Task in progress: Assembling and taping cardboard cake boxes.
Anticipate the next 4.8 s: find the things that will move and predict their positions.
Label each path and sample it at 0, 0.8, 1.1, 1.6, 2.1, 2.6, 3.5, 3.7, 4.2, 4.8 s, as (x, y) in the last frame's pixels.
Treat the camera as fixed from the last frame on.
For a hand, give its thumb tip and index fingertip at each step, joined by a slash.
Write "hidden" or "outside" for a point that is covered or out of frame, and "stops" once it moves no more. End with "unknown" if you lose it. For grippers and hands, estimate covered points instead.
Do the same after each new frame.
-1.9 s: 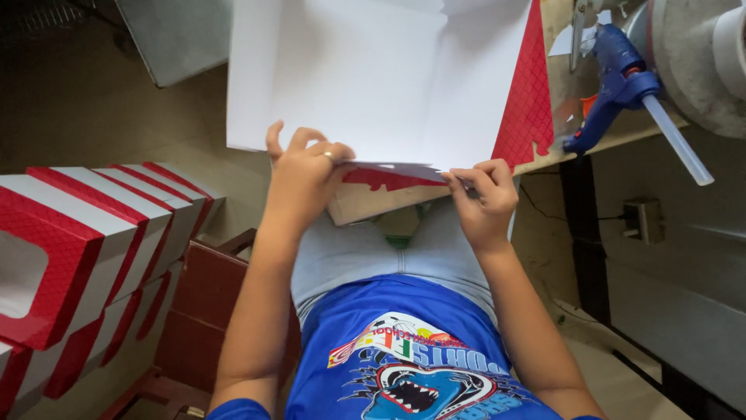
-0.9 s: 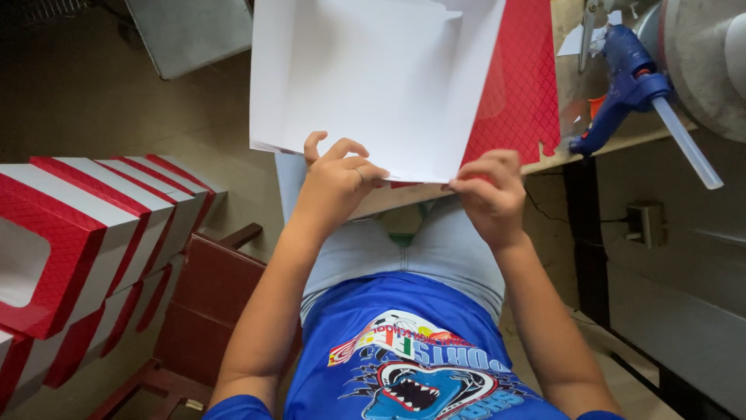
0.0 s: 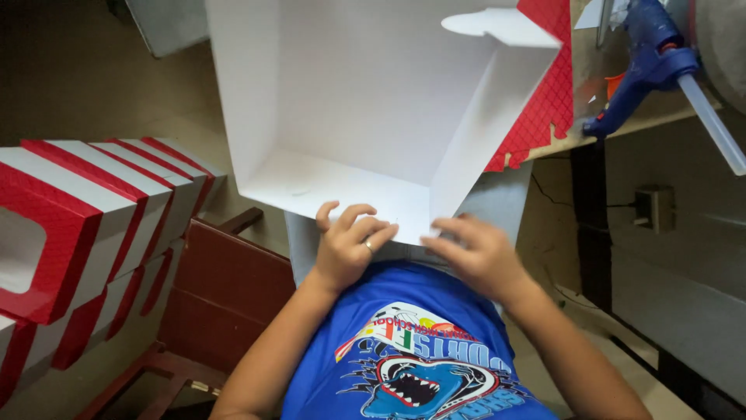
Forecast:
white cardboard cake box: (364, 103) (410, 100) (409, 101) (415, 107) (407, 99) (410, 97) (379, 67) (371, 61) (358, 71) (368, 80)
left hand: (383, 236)/(394, 226) (391, 200)/(381, 200) (389, 205)/(382, 204) (387, 212)/(380, 208) (392, 192)/(385, 193) (382, 216)/(379, 210) (455, 218)/(438, 165) (410, 202)/(430, 176) (344, 205)/(367, 204) (308, 210)/(316, 202)
right hand: (435, 253)/(427, 242) (444, 227)/(451, 213) (442, 226)/(450, 211) (445, 238)/(443, 225) (433, 238)/(436, 222) (441, 241)/(450, 216) (502, 212)/(488, 162) (494, 205)/(487, 166) (457, 223)/(434, 161) (468, 166)/(465, 159)

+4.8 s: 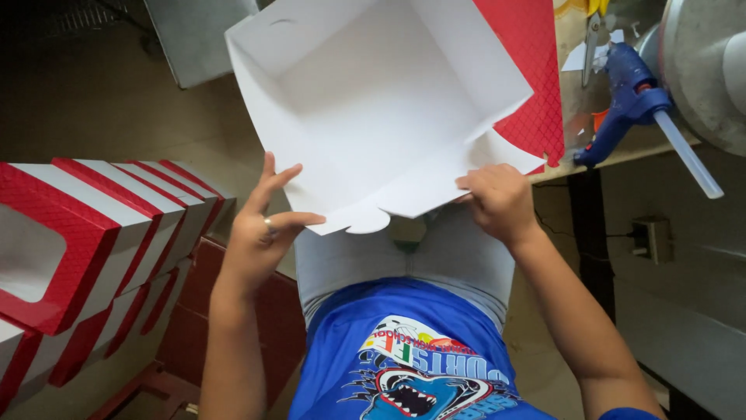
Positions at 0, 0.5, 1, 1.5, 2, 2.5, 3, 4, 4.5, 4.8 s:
white cardboard cake box: (373, 111) (395, 101) (393, 109) (402, 96) (405, 95) (404, 99) (408, 103) (412, 114) (456, 138) (461, 156)
left hand: (313, 228)/(321, 221) (314, 225)/(319, 220) (303, 229)/(301, 229) (354, 206)/(347, 208) (330, 209)/(321, 216) (333, 213)/(324, 216) (359, 226)/(347, 224) (400, 258)/(365, 214) (358, 245)/(373, 238) (359, 229)/(363, 223)
right hand: (465, 191)/(462, 185) (476, 175)/(483, 175) (485, 174)/(492, 182) (415, 193)/(437, 195) (412, 187)/(437, 193) (410, 189)/(438, 196) (401, 218)/(393, 208) (413, 238)/(383, 208) (419, 237)/(406, 221) (387, 237)/(371, 219)

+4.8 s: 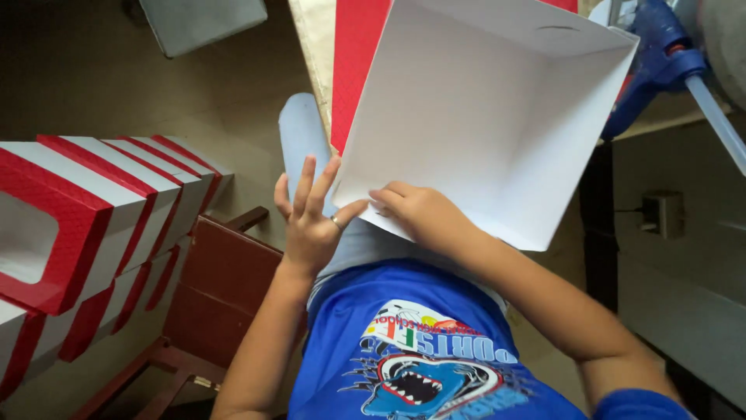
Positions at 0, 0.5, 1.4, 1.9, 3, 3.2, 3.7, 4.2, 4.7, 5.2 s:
white cardboard cake box: (469, 126) (480, 113) (463, 132) (464, 123) (435, 104) (430, 107) (454, 112) (458, 113) (461, 112) (450, 114)
left hand: (360, 206)/(364, 199) (323, 178)/(330, 138) (324, 177)/(308, 156) (323, 182)/(308, 162) (386, 198)/(395, 193) (382, 200)/(386, 196) (323, 204)/(328, 136) (324, 174)/(332, 141) (329, 176)/(321, 177) (337, 208)/(349, 178)
right hand: (390, 214)/(373, 195) (362, 192)/(362, 185) (354, 190)/(355, 184) (362, 185)/(359, 178) (500, 247)/(498, 195) (495, 247)/(476, 232) (531, 246)/(498, 219) (470, 241)/(431, 212) (479, 244)/(441, 214) (439, 241)/(414, 216)

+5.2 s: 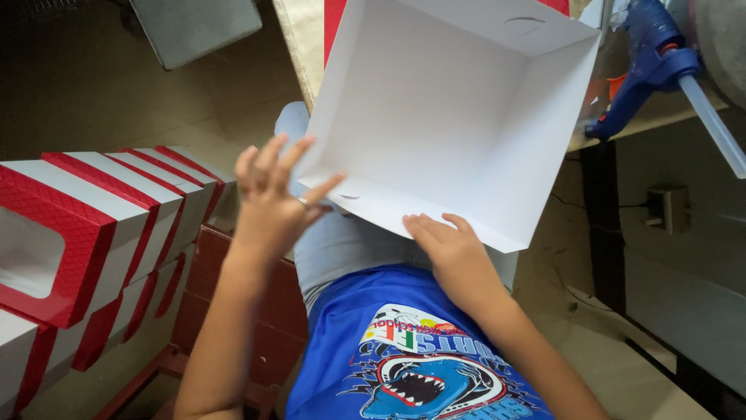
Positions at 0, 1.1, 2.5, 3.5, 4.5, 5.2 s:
white cardboard cake box: (441, 117) (399, 59) (388, 43) (373, 40) (380, 41) (375, 36)
left hand: (331, 212)/(342, 182) (390, 175)/(382, 170) (407, 108)/(394, 107) (406, 119)/(411, 99) (406, 135)/(408, 110) (402, 139)/(393, 142)
right hand: (434, 244)/(407, 219) (519, 194)/(492, 182) (516, 160)/(508, 144) (469, 158)/(479, 126) (488, 150)/(494, 156) (436, 155)/(440, 153)

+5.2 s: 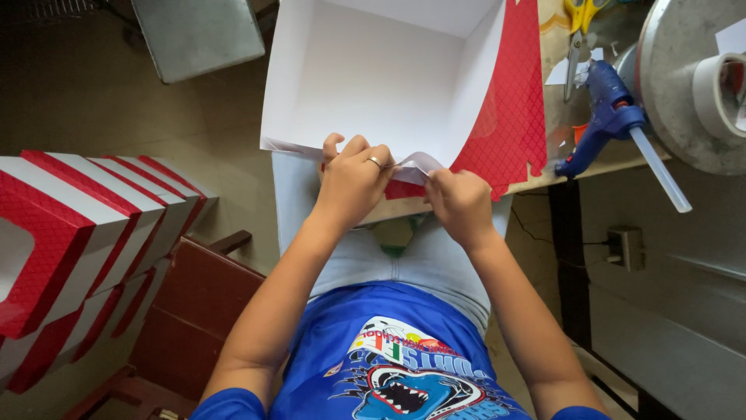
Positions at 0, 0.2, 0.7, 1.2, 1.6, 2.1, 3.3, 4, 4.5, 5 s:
white cardboard cake box: (375, 75) (375, 77) (365, 80) (375, 112) (389, 150) (457, 160) (406, 146) (421, 146) (426, 143) (451, 143)
left hand: (396, 166)/(387, 169) (393, 165)/(390, 168) (377, 169)/(377, 169) (375, 221)/(388, 217) (375, 270)/(385, 264) (386, 242)/(391, 242) (289, 181)/(264, 149) (331, 248)/(331, 212) (324, 213)/(318, 172) (334, 158)/(338, 126)
right hand: (426, 183)/(430, 181) (426, 179)/(432, 178) (449, 188)/(460, 187) (455, 207)/(469, 200) (389, 252)/(372, 248) (399, 248)/(390, 231) (351, 239)/(342, 204) (348, 173)/(345, 172) (341, 173)/(314, 155) (350, 159)/(353, 127)

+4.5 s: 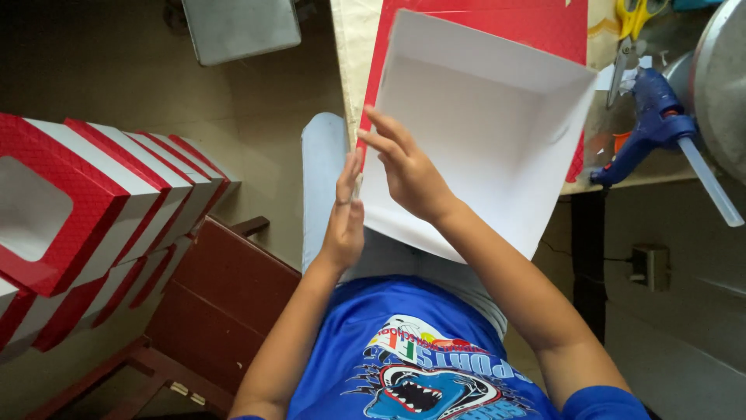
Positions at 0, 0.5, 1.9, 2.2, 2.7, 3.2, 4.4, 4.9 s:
white cardboard cake box: (469, 138) (488, 141) (492, 143) (492, 143) (485, 144) (453, 157) (472, 159) (446, 31)
left hand: (360, 200)/(356, 159) (372, 147)/(377, 116) (373, 155)/(370, 130) (374, 153)/(371, 130) (374, 167)/(370, 146) (347, 138)/(358, 107) (401, 242)/(385, 181) (403, 128)/(377, 86)
right hand: (378, 162)/(355, 141) (385, 150)/(391, 118) (394, 160)/(399, 153) (393, 163)/(401, 157) (393, 157)/(403, 120) (603, 179)/(608, 149) (530, 216)/(536, 215) (520, 218)/(534, 225)

